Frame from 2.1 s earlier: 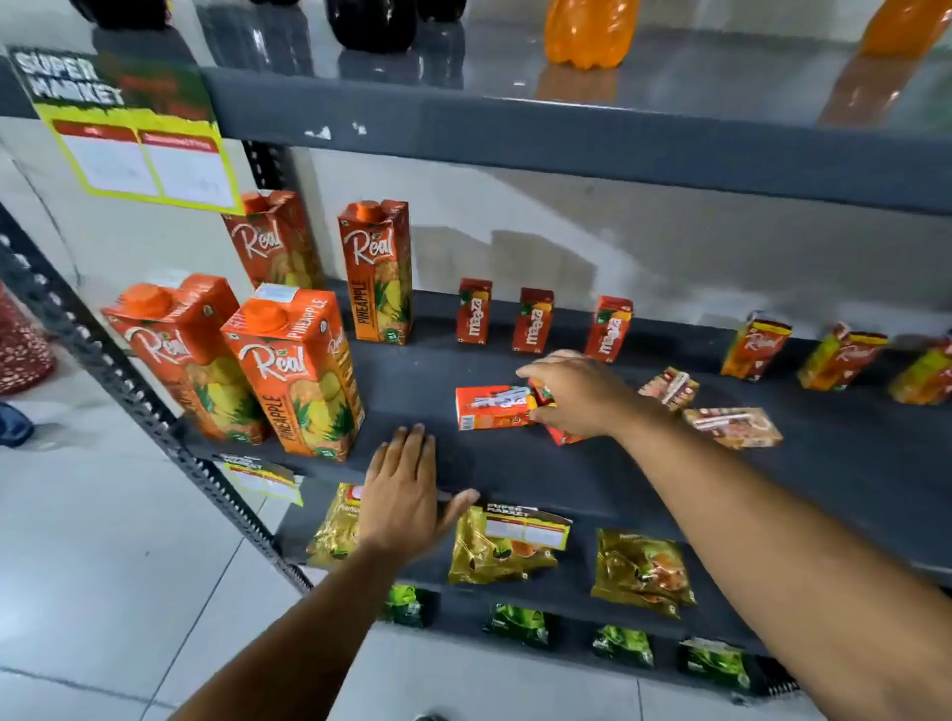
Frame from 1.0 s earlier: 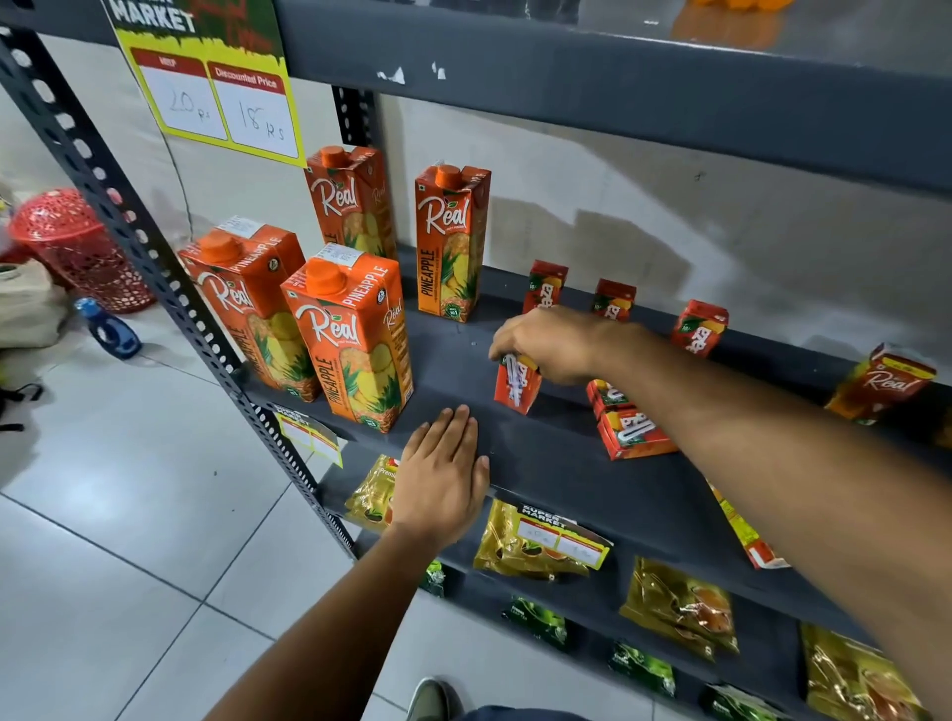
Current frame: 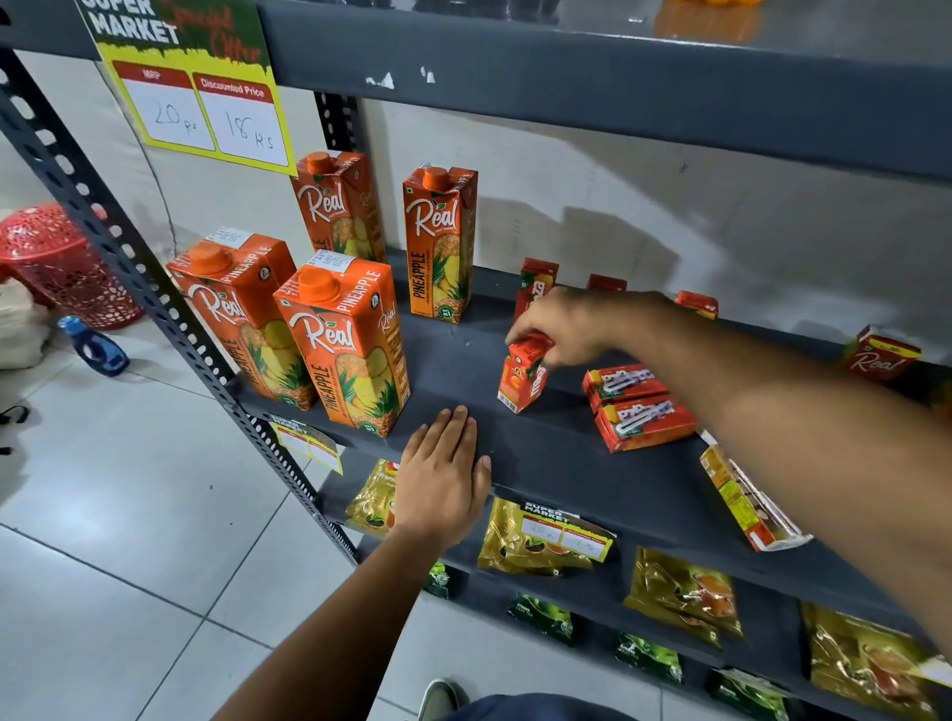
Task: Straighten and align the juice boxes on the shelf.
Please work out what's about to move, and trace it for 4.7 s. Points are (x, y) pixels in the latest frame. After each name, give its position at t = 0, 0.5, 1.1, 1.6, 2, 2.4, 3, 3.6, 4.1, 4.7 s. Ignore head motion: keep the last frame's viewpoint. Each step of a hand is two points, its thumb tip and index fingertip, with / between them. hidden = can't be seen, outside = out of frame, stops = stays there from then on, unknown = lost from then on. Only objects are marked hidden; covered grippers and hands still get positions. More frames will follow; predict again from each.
small red Maaza juice box: (646, 421) (646, 421) (657, 425) (657, 422) (612, 416) (605, 409) (599, 415) (595, 404) (591, 405) (609, 382)
right hand: (535, 374)/(507, 334) (518, 374)/(516, 343) (672, 445)/(649, 397) (665, 437)/(641, 385) (620, 390)/(579, 382) (624, 389)/(566, 362) (605, 411)/(571, 371) (585, 398)/(589, 368) (586, 410)/(564, 356) (633, 367)/(640, 350)

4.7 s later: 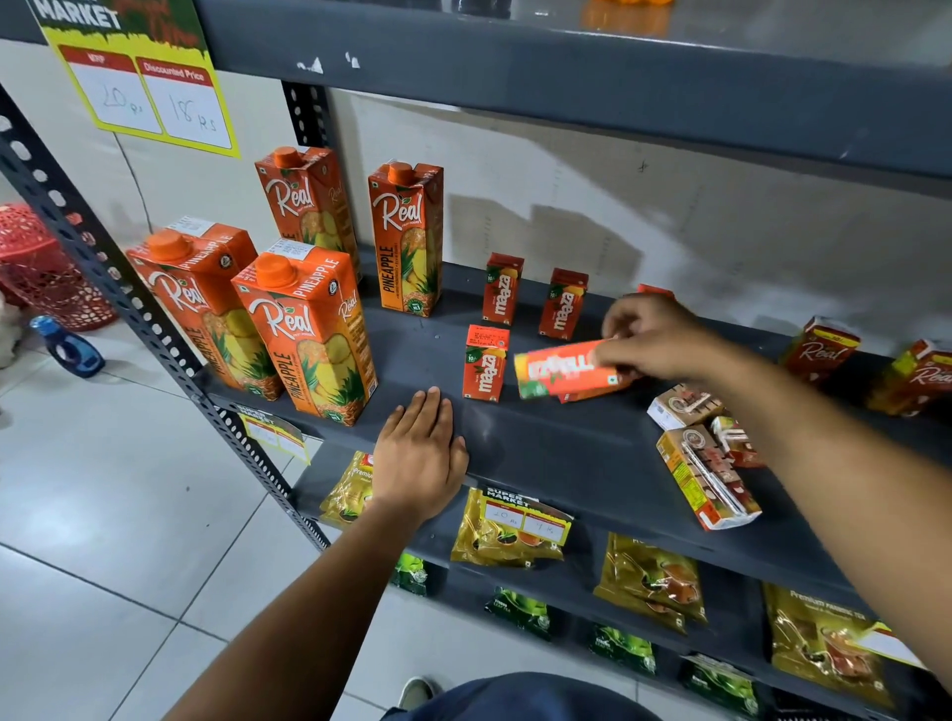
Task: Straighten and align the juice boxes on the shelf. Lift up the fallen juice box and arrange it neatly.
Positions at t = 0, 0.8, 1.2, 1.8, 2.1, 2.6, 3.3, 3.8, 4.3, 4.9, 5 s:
small red Maaza juice box: (565, 367) (548, 386) stops
small red Maaza juice box: (598, 387) (598, 387) (594, 375) (617, 354) (609, 348) (621, 371) (621, 389) stops
small Real juice box: (736, 443) (736, 443) (736, 443) (736, 443) (736, 443) (736, 443) (736, 443) (736, 443) (736, 443) (891, 492) (882, 493)
left hand: (455, 439)/(438, 413) (456, 438)/(438, 410) (456, 440)/(439, 410) (456, 439)/(437, 413) (456, 438)/(437, 413) (456, 438)/(438, 415) (456, 438)/(437, 414) (457, 437)/(439, 409) (492, 447)/(476, 410) (646, 504)/(613, 471) (648, 503)/(611, 469)
right hand: (591, 355)/(598, 338) (539, 422)/(554, 399) (617, 386)/(583, 331) (620, 375)/(613, 327) (603, 371)/(606, 323) (593, 376)/(636, 322) (656, 368)/(605, 351) (605, 359)/(634, 361) (693, 319)/(696, 296) (779, 465)/(757, 411) (762, 464)/(739, 412)

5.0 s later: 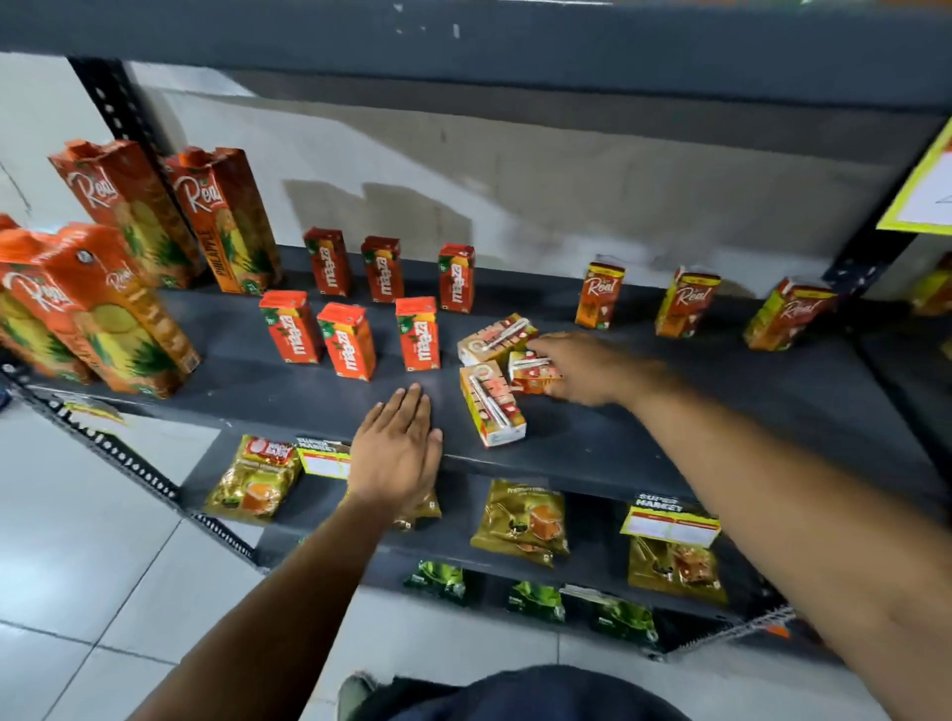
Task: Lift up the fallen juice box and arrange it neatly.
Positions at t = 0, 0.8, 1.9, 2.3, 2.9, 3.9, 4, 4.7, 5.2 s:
small Real juice box: (535, 372) (598, 339) (600, 351) (600, 355) (610, 349) stops
small Real juice box: (492, 403) (492, 403) (492, 403) (492, 403) (483, 391) (708, 366) (705, 360) (702, 348) (691, 357)
left hand: (434, 430)/(418, 409) (435, 427)/(420, 401) (435, 428)/(421, 400) (435, 428)/(420, 401) (434, 429)/(420, 401) (522, 427)/(503, 392) stops
right hand: (543, 387)/(528, 345) (577, 353)/(618, 324) (582, 350)/(618, 331) (569, 331)/(622, 334) (472, 422)/(504, 388) (674, 389)/(719, 375) (672, 385)/(717, 371) (682, 372)/(720, 346) (679, 355)/(722, 317)

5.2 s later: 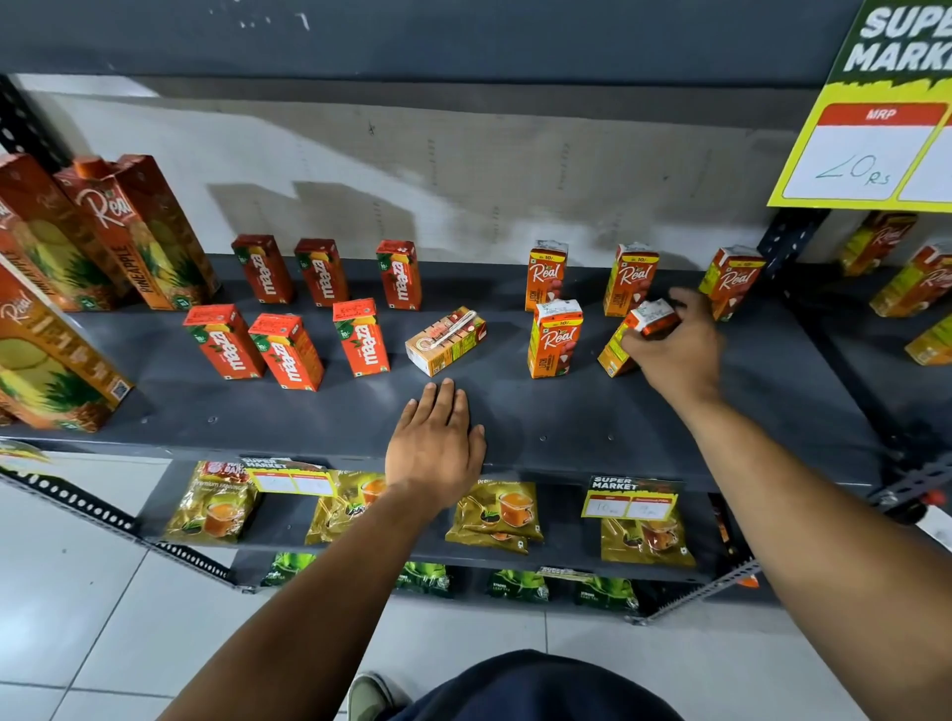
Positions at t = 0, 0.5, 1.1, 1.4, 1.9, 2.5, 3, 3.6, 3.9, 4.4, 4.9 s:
small Real juice box: (446, 339) (446, 339) (446, 339) (446, 339) (433, 355) (489, 403) (497, 417) (731, 341) stops
left hand: (476, 423)/(457, 388) (476, 423)/(457, 388) (475, 423)/(457, 387) (402, 431)/(376, 406) (402, 430)/(377, 401) (403, 430)/(376, 398) (401, 431)/(374, 399) (545, 427)/(510, 391) stops
right hand: (624, 335)/(662, 294) (623, 333)/(646, 287) (606, 320)/(649, 276) (476, 352)/(468, 329) (432, 354)/(414, 337) (501, 421)/(446, 402) (465, 412)/(493, 365) (709, 351)/(767, 309) (709, 368)/(774, 314) (735, 330)/(727, 307) (722, 337)/(734, 296)

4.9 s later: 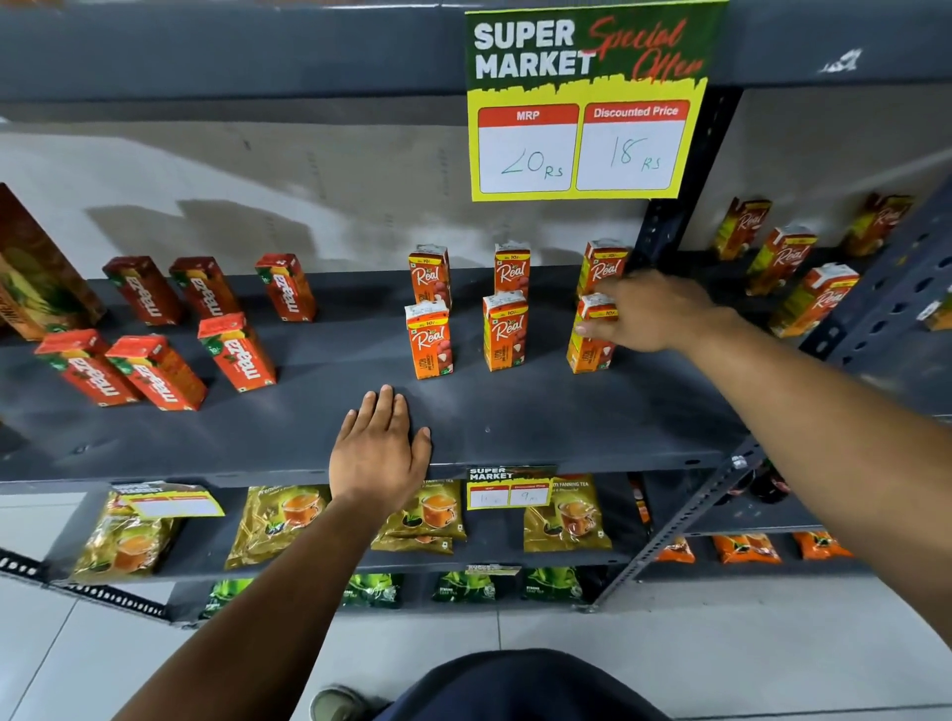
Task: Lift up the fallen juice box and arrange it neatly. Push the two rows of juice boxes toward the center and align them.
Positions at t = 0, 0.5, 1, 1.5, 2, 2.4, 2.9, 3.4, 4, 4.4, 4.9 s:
small Real juice box: (428, 339) (428, 339) (445, 336) (469, 333) (471, 335) (475, 347) (484, 401) (490, 407) stops
small Real juice box: (504, 332) (504, 332) (504, 332) (510, 328) (512, 330) (516, 344) (532, 399) (539, 404) (532, 404) (532, 404) hidden
small Real juice box: (592, 333) (597, 334) (579, 327) (547, 325) (546, 326) (551, 341) (577, 399) (584, 404) (576, 403) (576, 403) hidden
left hand: (421, 426)/(396, 394) (422, 386)/(377, 362) (450, 334)/(446, 325) (470, 333)/(463, 323) (472, 341)/(463, 324) (476, 343)/(470, 333) (457, 386)/(486, 373) (477, 402)/(494, 383) (344, 404)/(348, 376) (29, 409)/(45, 394) (65, 321)/(122, 340)
right hand: (577, 325)/(594, 287) (604, 318)/(627, 301) (578, 291)/(584, 289) (547, 290)/(553, 287) (542, 290)/(547, 290) (567, 301)/(550, 302) (628, 360)/(574, 363) (631, 367)/(576, 362) (593, 350)/(597, 308) (278, 382)/(286, 352) (248, 300)/(258, 323)

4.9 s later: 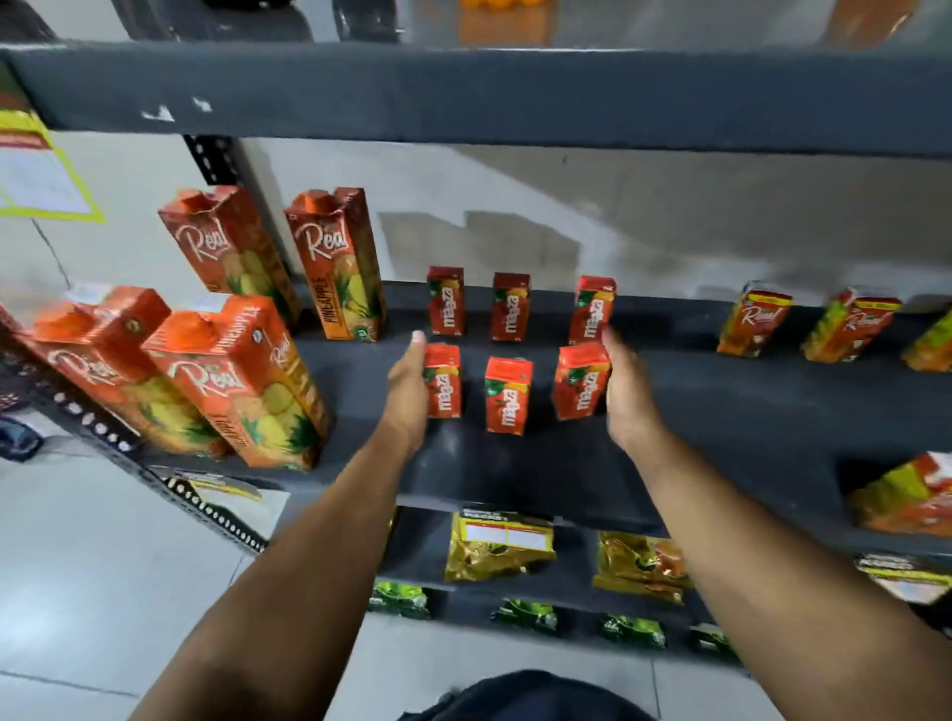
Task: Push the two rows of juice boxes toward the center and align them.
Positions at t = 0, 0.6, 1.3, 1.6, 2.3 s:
small red Maaza juice box: (442, 381) (468, 389) (455, 439) stops
small red Maaza juice box: (507, 395) (504, 396) (496, 442) stops
small red Maaza juice box: (580, 381) (547, 402) (543, 444) stops
left hand: (423, 333)/(455, 355) (450, 344)/(479, 354) (424, 395)/(459, 398) stops
right hand: (598, 329)/(578, 349) (578, 366)/(546, 370) (567, 406)/(533, 411) stops

